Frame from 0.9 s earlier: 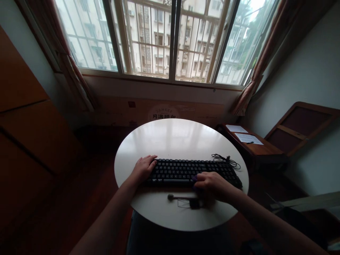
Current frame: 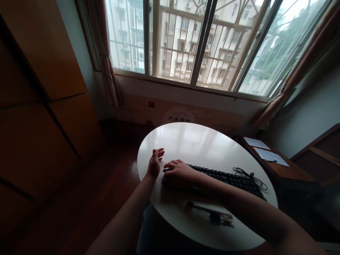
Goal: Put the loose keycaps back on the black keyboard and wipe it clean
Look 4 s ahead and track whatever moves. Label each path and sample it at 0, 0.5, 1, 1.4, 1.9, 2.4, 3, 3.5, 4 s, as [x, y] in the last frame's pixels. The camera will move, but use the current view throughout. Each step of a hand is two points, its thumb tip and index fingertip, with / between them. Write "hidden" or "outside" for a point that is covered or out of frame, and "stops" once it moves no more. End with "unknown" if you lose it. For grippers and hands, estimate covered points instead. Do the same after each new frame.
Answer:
purple cleaning cloth: [165, 179] [175, 161] [178, 159] [195, 162] [236, 171] [242, 174] [214, 180] [318, 235] outside
left hand: [154, 150]/[164, 149] [170, 157]/[168, 152] [176, 164]/[171, 152] [176, 163]/[173, 155] [177, 163]/[174, 159] [176, 163]/[173, 158] [176, 162]/[173, 157] [176, 162]/[173, 157] [177, 161]/[176, 160]
right hand: [168, 182]/[163, 177] [173, 162]/[171, 160] [181, 161]/[178, 161] [202, 164]/[201, 166] [244, 174]/[242, 177] [248, 179]/[240, 173] [219, 183]/[210, 177] [329, 216]/[316, 219] [319, 230]/[311, 218]

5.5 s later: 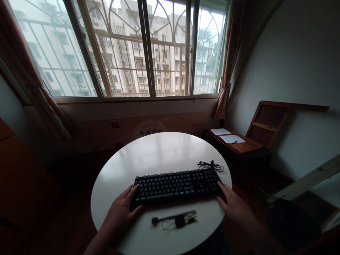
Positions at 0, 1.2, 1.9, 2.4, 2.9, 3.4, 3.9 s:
black keyboard: [178, 187] [177, 178] [178, 159] [177, 148] [183, 141] stops
left hand: [140, 204]/[137, 186] [145, 195]/[138, 180] [155, 171]/[149, 161] [160, 158]/[153, 151] [167, 150]/[160, 144] [166, 151]/[162, 145] [164, 148]/[160, 144]
right hand: [220, 197]/[219, 182] [213, 184]/[215, 173] [204, 163]/[209, 157] [200, 151]/[204, 146] [200, 149]/[203, 145] [197, 149]/[198, 145] [179, 233]/[177, 217]

